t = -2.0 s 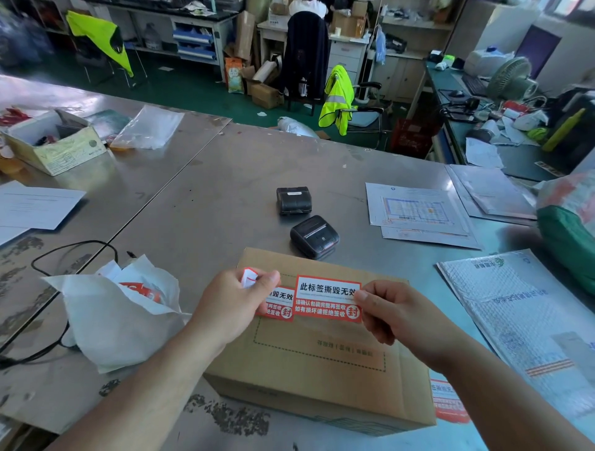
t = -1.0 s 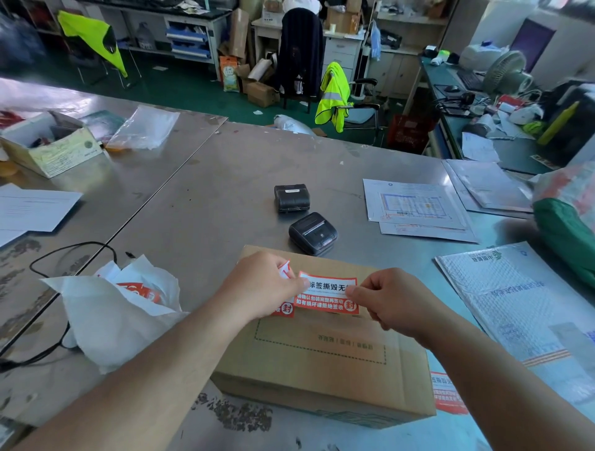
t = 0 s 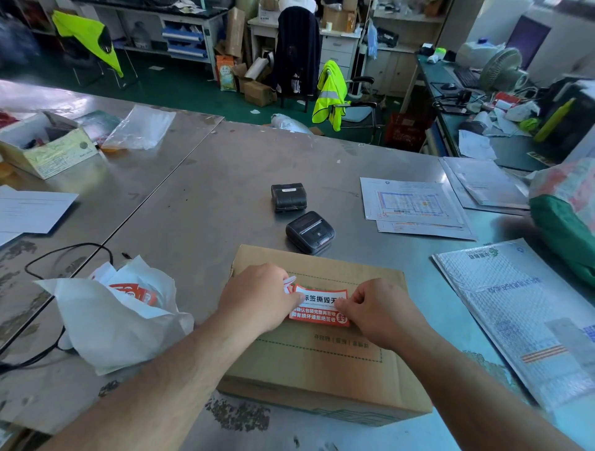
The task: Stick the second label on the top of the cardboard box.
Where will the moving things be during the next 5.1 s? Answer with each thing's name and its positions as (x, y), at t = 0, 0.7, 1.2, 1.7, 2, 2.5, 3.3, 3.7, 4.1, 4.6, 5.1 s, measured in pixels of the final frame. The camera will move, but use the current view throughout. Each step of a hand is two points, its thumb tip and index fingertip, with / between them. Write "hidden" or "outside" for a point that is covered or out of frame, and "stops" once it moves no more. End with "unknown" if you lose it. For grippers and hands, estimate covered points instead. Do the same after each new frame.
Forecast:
crumpled label backing paper: (289, 281) (292, 284) (287, 284) (282, 275) (272, 290) (237, 277) (274, 289) (278, 285) (280, 286) (382, 311) hidden
left hand: (301, 287)/(273, 296) (300, 289)/(277, 298) (302, 289)/(273, 296) (300, 282)/(265, 286) (295, 314)/(256, 302) (262, 297)/(225, 290) (298, 301)/(263, 299) (305, 300)/(265, 297) (302, 290)/(270, 294) (415, 312)/(370, 318) (415, 318)/(415, 319)
right hand: (337, 298)/(358, 318) (335, 297)/(353, 319) (336, 302)/(363, 314) (336, 297)/(364, 317) (334, 331)/(366, 323) (335, 303)/(367, 323) (332, 311)/(366, 324) (337, 318)/(367, 328) (356, 314)/(384, 323) (474, 342)/(495, 373) (489, 372)/(498, 396)

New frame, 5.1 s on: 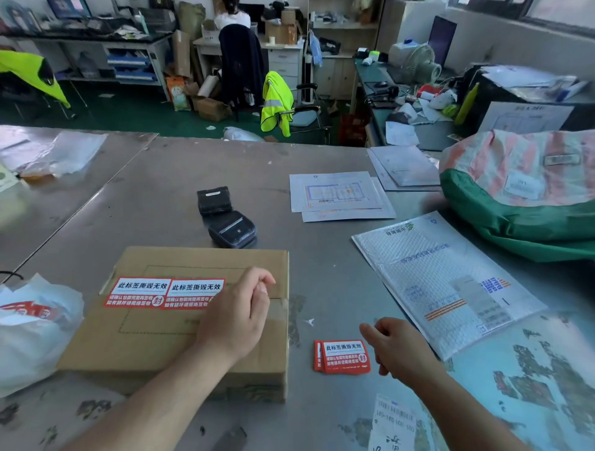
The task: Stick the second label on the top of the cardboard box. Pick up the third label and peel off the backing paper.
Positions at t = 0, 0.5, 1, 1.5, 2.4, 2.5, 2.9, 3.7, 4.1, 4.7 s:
red and white seal label: (346, 356) (346, 356) (344, 354) (352, 353) (237, 281) (218, 282) (181, 283) (192, 265) (181, 257) (159, 251)
crumpled label backing paper: hidden hidden hidden hidden (147, 293) (123, 292) (118, 284) (139, 258) (135, 252) (109, 246)
left hand: (264, 283)/(273, 285) (265, 285)/(272, 287) (264, 286)/(271, 290) (263, 285)/(271, 290) (167, 269)/(199, 278) (152, 265)/(187, 276) (145, 272)/(148, 283) (169, 253)/(163, 271) (164, 239)/(171, 255) (126, 234)/(152, 253)
right hand: (364, 327)/(375, 348) (348, 346)/(367, 358) (355, 344)/(366, 366) (368, 343)/(371, 364) (256, 271)/(252, 283) (235, 273)/(231, 286) (197, 271)/(198, 279) (204, 253)/(216, 251) (193, 251)/(192, 254) (168, 244)/(166, 247)

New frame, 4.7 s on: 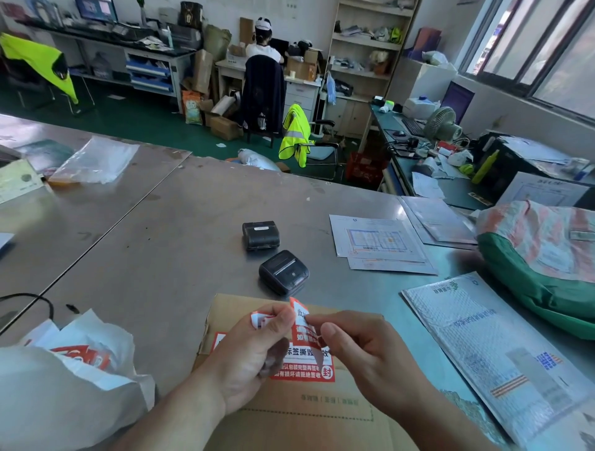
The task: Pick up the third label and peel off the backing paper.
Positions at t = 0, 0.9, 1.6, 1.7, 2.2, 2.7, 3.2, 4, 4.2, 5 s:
red and white seal label: (305, 327) (284, 346) (297, 348) (297, 348) (304, 336) (306, 333) (305, 337) (309, 347) (309, 348) (312, 333)
crumpled label backing paper: (261, 320) (246, 334) (253, 332) (255, 334) (267, 330) (272, 325) (273, 329) (280, 341) (279, 343) (218, 334)
left hand: (300, 315)/(296, 328) (282, 330)/(285, 346) (292, 341)/(298, 342) (294, 346)/(298, 346) (303, 331)/(305, 333) (305, 324)/(307, 331) (308, 320)/(311, 331) (317, 332)/(308, 348) (312, 336)/(306, 348) (252, 331)/(252, 337)
right hand: (326, 324)/(305, 320) (308, 334)/(288, 334) (320, 338)/(298, 343) (320, 339)/(297, 343) (324, 331)/(307, 348) (330, 319)/(313, 346) (333, 316)/(296, 338) (313, 320)/(291, 340) (309, 330)/(290, 345) (329, 328)/(322, 340)

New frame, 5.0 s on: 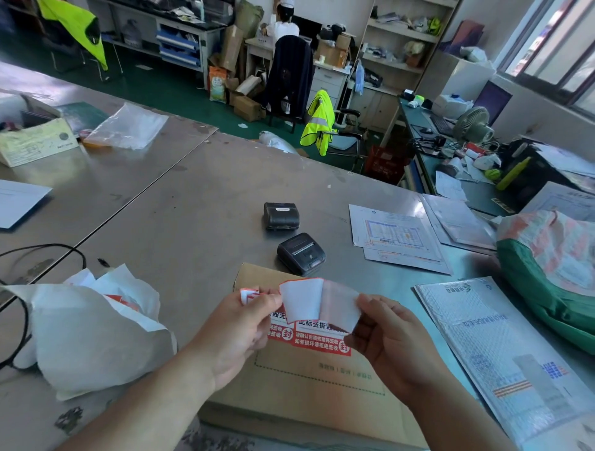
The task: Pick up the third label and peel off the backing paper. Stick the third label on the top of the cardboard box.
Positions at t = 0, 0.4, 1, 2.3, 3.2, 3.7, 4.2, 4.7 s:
red and white seal label: (339, 306) (328, 317) (344, 312) (413, 335) (416, 329) (422, 327) (395, 294) (380, 315)
crumpled label backing paper: (250, 297) (275, 307) (243, 298) (380, 340) (394, 351) (394, 351) (351, 317) (308, 307)
left hand: (282, 298)/(280, 304) (312, 302)/(311, 305) (254, 290)/(263, 287) (415, 343)/(406, 342) (439, 357)/(410, 331) (417, 344)/(408, 345) (387, 302)/(390, 307) (323, 292)/(338, 302)
right hand: (356, 303)/(348, 313) (341, 306)/(341, 328) (367, 312)/(361, 316) (425, 327)/(412, 323) (428, 323)/(426, 326) (433, 310)/(426, 324) (411, 310)/(407, 326) (404, 321)/(410, 352)

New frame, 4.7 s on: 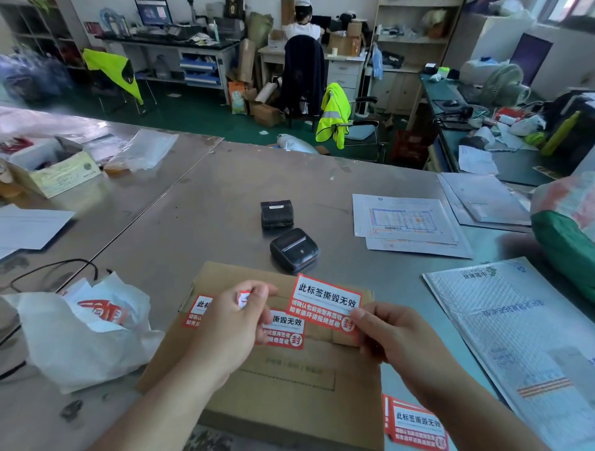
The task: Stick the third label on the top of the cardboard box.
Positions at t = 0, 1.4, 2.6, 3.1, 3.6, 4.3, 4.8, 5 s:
red and white seal label: (324, 304) (329, 336) (328, 339) (328, 339) (329, 341) stops
crumpled label backing paper: (244, 299) (298, 319) (301, 318) (298, 319) stops
left hand: (261, 283)/(279, 293) (317, 318)/(288, 327) (318, 322)/(285, 332) (319, 321)/(284, 330) (320, 339)/(282, 330) (316, 351)/(281, 332) (318, 324)/(278, 326) (321, 347)/(279, 330)
right hand: (351, 309)/(357, 342) (349, 325)/(366, 352) (349, 331)/(365, 350) (347, 327)/(365, 345) (340, 348)/(379, 349) (343, 354)/(377, 349) (345, 337)/(378, 346) (343, 343)/(377, 347)

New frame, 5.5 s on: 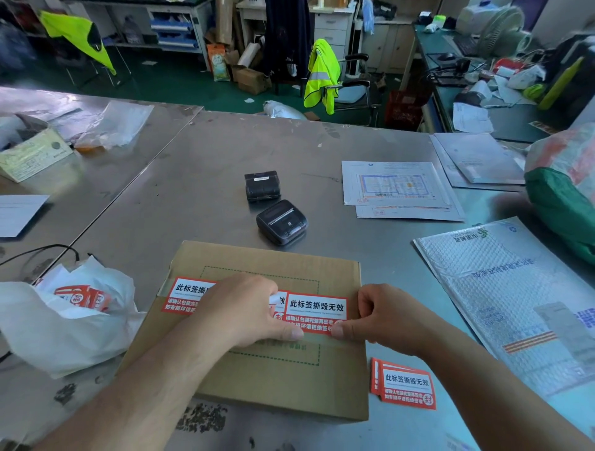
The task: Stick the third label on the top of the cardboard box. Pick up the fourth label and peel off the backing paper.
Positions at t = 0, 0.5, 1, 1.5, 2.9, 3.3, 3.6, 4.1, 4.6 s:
red and white seal label: (407, 386) (407, 386) (407, 386) (416, 388) (382, 293) (218, 279) (112, 276) (14, 273) (22, 268)
crumpled label backing paper: (274, 299) (276, 287) (322, 306) (321, 309) (284, 267) (200, 257) (144, 259) (83, 265) (90, 263)
left hand: (303, 330)/(261, 310) (305, 280)/(267, 295) (338, 305)/(329, 304) (340, 304)/(327, 306) (320, 254)/(324, 265) (241, 257)/(235, 262) (178, 264)/(180, 266) (116, 259)/(107, 284) (119, 254)/(119, 279)
right hand: (330, 330)/(367, 319) (366, 285)/(373, 321) (412, 361)/(429, 379) (415, 379)/(439, 390) (396, 278)/(394, 285) (285, 270)/(293, 273) (208, 273)/(219, 268) (161, 263)/(171, 264) (170, 265)/(170, 269)

